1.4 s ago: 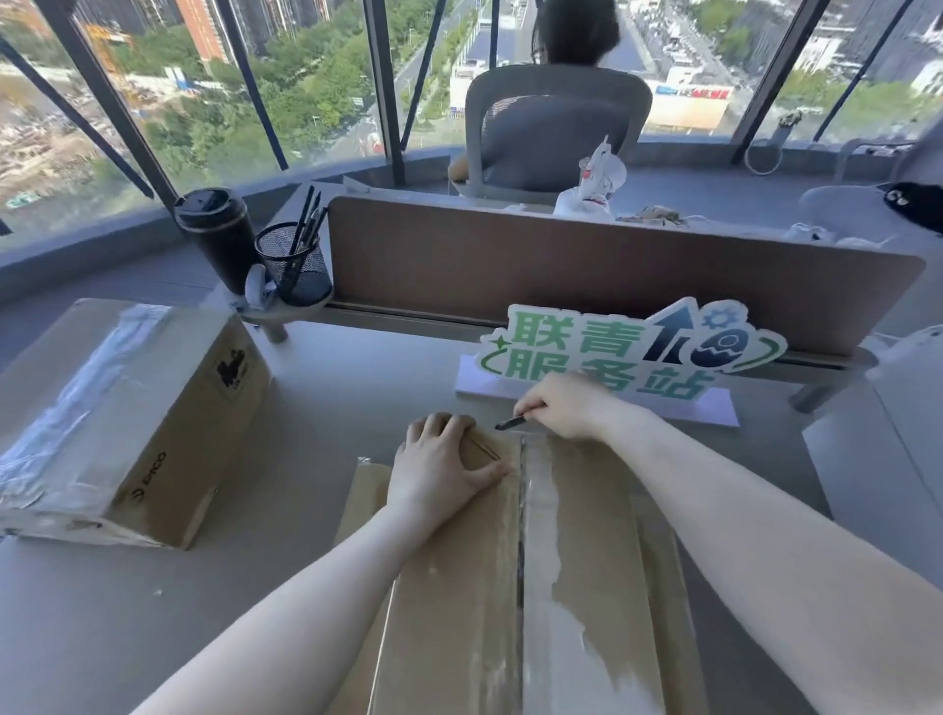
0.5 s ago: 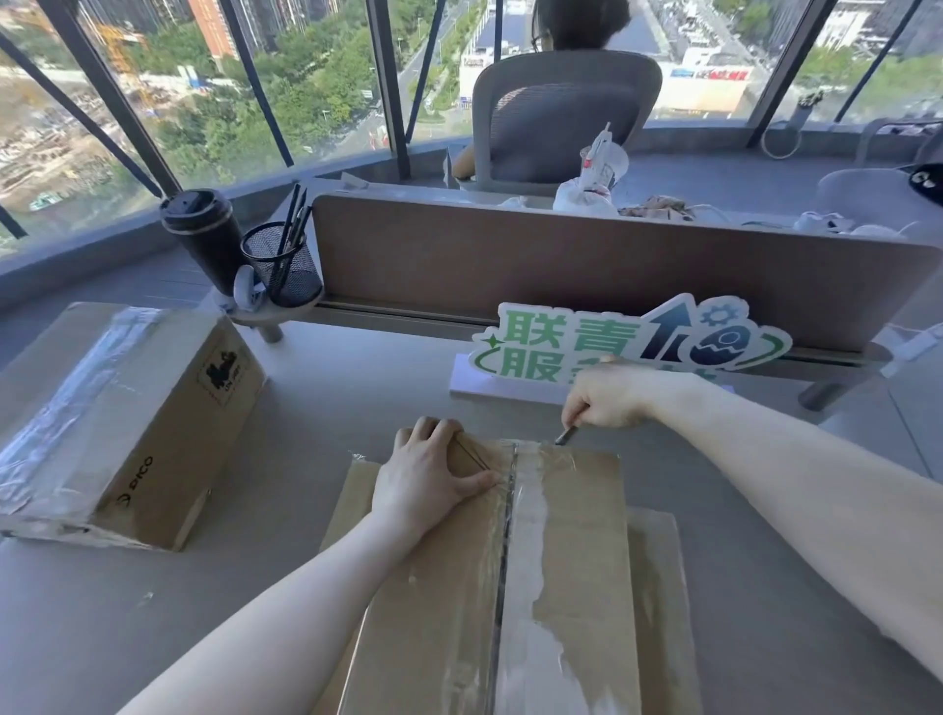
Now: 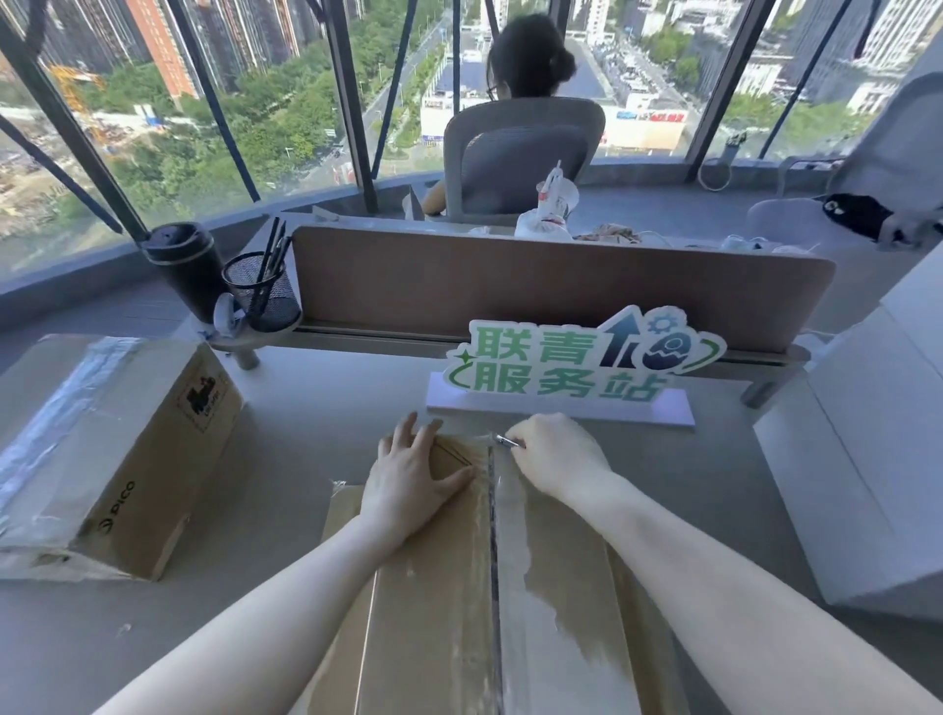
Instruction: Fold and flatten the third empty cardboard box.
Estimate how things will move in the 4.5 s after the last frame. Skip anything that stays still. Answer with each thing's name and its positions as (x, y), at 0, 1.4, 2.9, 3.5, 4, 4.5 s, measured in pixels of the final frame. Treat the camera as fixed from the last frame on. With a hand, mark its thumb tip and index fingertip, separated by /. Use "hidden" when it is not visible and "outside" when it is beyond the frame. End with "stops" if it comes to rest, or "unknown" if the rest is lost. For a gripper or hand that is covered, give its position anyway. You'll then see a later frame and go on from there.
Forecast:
slim black utility knife: (511, 442) (502, 651) outside outside outside outside
left hand: (473, 468)/(438, 417) (439, 652)/(439, 582) (441, 684)/(460, 606) (444, 675)/(462, 603) (436, 668)/(462, 605) (457, 604)/(462, 563)
right hand: (527, 446)/(523, 465) (539, 666)/(516, 666) outside outside outside outside

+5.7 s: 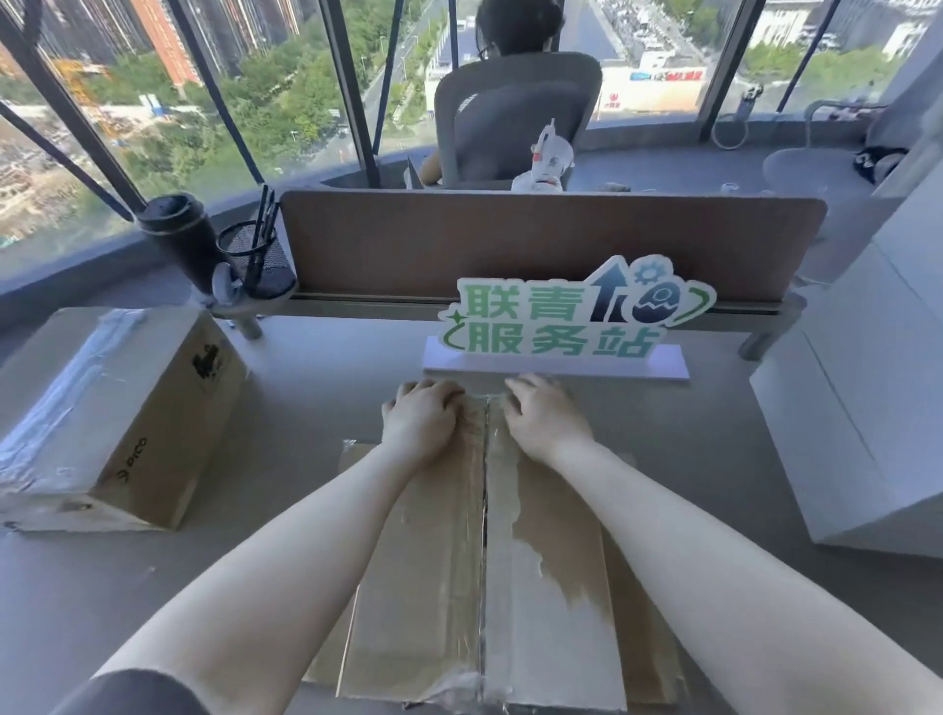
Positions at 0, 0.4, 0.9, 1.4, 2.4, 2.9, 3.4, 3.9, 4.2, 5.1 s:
brown cardboard box with slit tape: (485, 553) (487, 551) (494, 535) (491, 545) (487, 521) (483, 525) (479, 538) (500, 633) (491, 621) (481, 585)
left hand: (450, 396)/(462, 393) (448, 388)/(463, 391) (418, 334)/(424, 384) (387, 443)/(388, 401) (430, 405)/(430, 369) (422, 412)/(433, 396) (459, 542)/(419, 563) outside outside/(433, 702) (448, 672)/(321, 669)
right hand: (505, 398)/(505, 386) (507, 393)/(505, 402) (576, 339)/(567, 375) (634, 451)/(628, 436) (549, 406)/(554, 369) (549, 424)/(546, 388) (541, 546)/(592, 588) outside outside/(544, 692) (572, 668)/(640, 593)

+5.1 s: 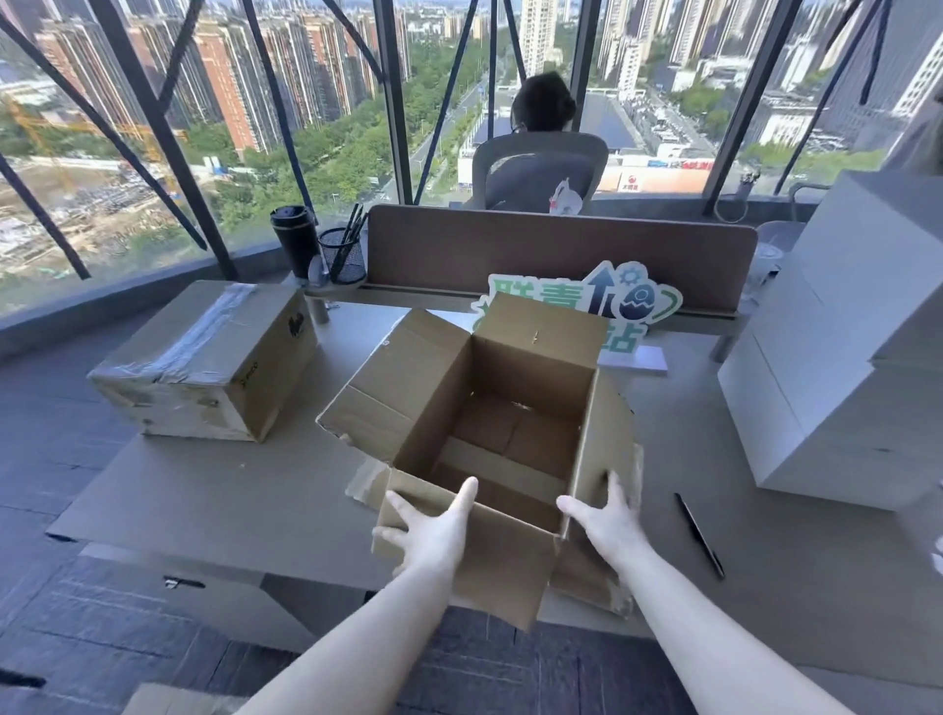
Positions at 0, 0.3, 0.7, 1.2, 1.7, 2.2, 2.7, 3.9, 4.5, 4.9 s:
brown cardboard box with slit tape: (498, 450) (498, 438) (498, 415) (511, 414) (477, 445) (497, 427) (539, 367) (511, 363) (481, 467) (472, 485)
left hand: (476, 475)/(386, 492) (457, 476)/(374, 489) (460, 445)/(384, 447) (461, 444)/(381, 443) (480, 454)/(456, 434) (455, 431)/(451, 429) (436, 326)/(456, 339) (448, 338)/(461, 350) (353, 471)/(361, 471) (348, 502)/(350, 494)
right hand: (557, 500)/(610, 472) (560, 489)/(604, 459) (567, 466)/(604, 436) (574, 475)/(620, 454) (537, 491)/(530, 465) (579, 446)/(589, 409) (652, 294)/(641, 259) (552, 423)/(539, 358) (415, 550)/(408, 519) (454, 562)/(442, 523)

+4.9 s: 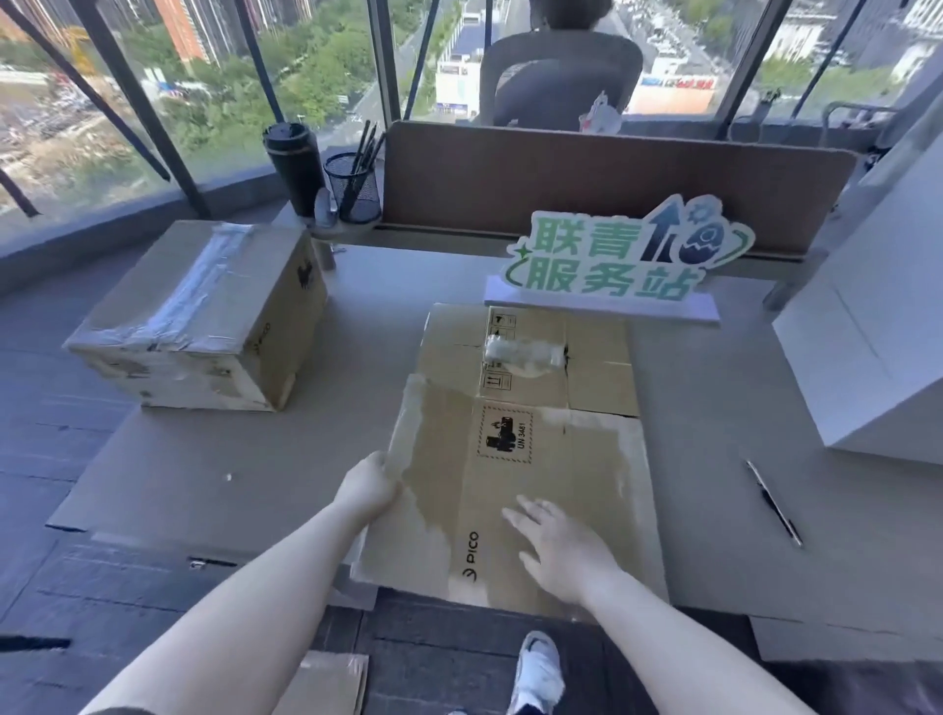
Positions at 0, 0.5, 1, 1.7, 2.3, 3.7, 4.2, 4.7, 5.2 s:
brown cardboard box with slit tape: (516, 450) (517, 466) (517, 466) (517, 466) (517, 466) (511, 503) (487, 453) (248, 597) outside
left hand: (396, 482)/(395, 471) (481, 389)/(470, 365) (523, 375)/(511, 343) (508, 426)/(498, 386) (509, 490)/(491, 439) (405, 418)/(400, 433) (348, 405)/(351, 417) outside outside
right hand: (523, 545)/(503, 502) (557, 407)/(566, 372) (538, 383)/(557, 360) (538, 437)/(563, 415) (534, 499)/(565, 466) (619, 443)/(619, 461) (609, 392)/(622, 412) (336, 393)/(346, 413) outside

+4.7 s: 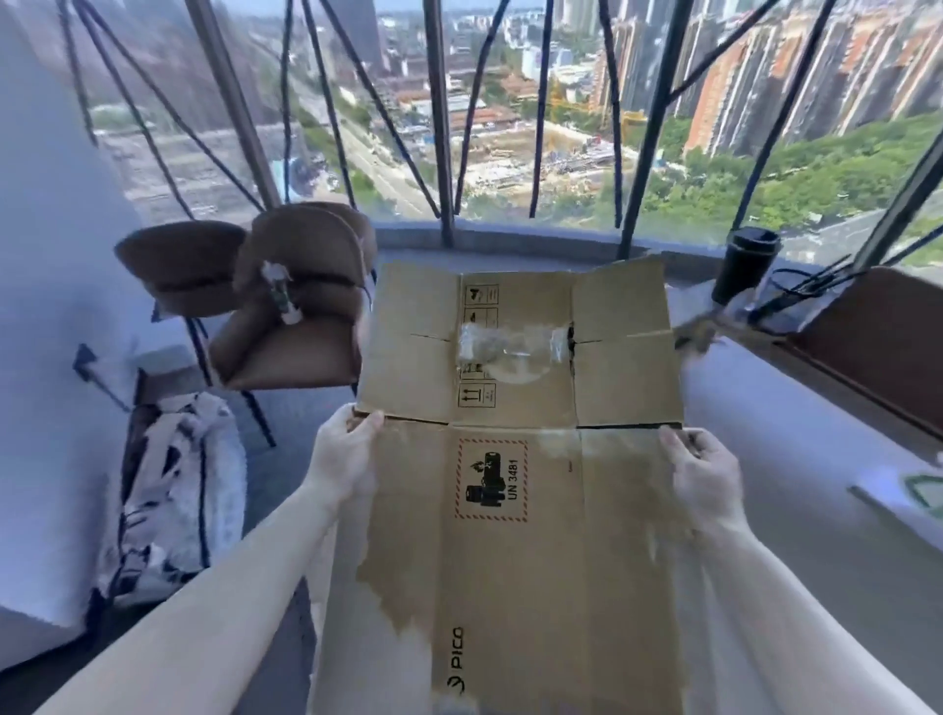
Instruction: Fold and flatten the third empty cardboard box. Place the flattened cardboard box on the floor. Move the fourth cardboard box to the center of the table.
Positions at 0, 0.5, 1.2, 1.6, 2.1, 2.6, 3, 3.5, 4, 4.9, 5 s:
brown cardboard box with slit tape: (513, 494) (317, 493) (360, 582) (377, 590) (378, 587) (367, 567) (367, 567) hidden hidden hidden hidden
brown cardboard box sealed with shiny tape: (693, 336) (693, 336) (693, 336) (693, 336) (693, 336) (693, 336) (693, 336) (693, 336) (595, 368) (627, 400) (649, 414)
left hand: (377, 415)/(384, 421) (192, 470)/(193, 473) (286, 581)/(288, 591) (312, 582)/(313, 592) (316, 594)/(303, 604) (293, 547)/(296, 549) (350, 425)/(357, 428) (544, 314)/(543, 314) (566, 305)/(559, 292) (590, 327)/(575, 318) (612, 339)/(595, 330)
right hand: (663, 429)/(659, 448) (400, 409)/(397, 421) (407, 525)/(406, 526) (419, 538)/(421, 544) (421, 546)/(434, 541) (370, 537)/(372, 531) (412, 430)/(409, 429) (614, 357)/(618, 348) (624, 337)/(654, 340) (662, 376)/(675, 355) (689, 398)/(701, 375)

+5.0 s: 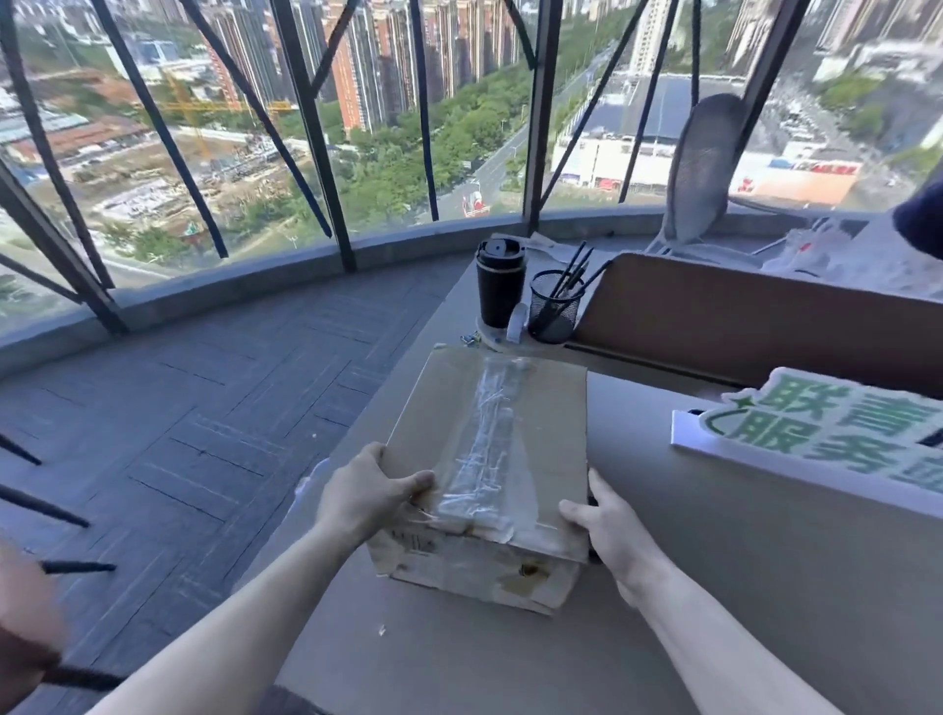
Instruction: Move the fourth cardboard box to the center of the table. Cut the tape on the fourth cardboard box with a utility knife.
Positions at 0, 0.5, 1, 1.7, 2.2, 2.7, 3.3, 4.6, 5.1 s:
brown cardboard box sealed with shiny tape: (489, 472) (862, 625) (926, 706) (918, 698) stops
slim black utility knife: hidden hidden outside outside outside (934, 504) (907, 495) outside outside
left hand: (431, 473)/(400, 464) (856, 674)/(791, 653) outside/(830, 714) (914, 684)/(832, 599) (871, 603)/(807, 534) (843, 505)/(824, 492) (865, 525)/(827, 493) (865, 583)/(829, 515) (880, 601)/(835, 531)
right hand: (563, 509)/(554, 466) outside outside outside outside (939, 501)/(902, 492) (899, 486)/(861, 488) outside outside

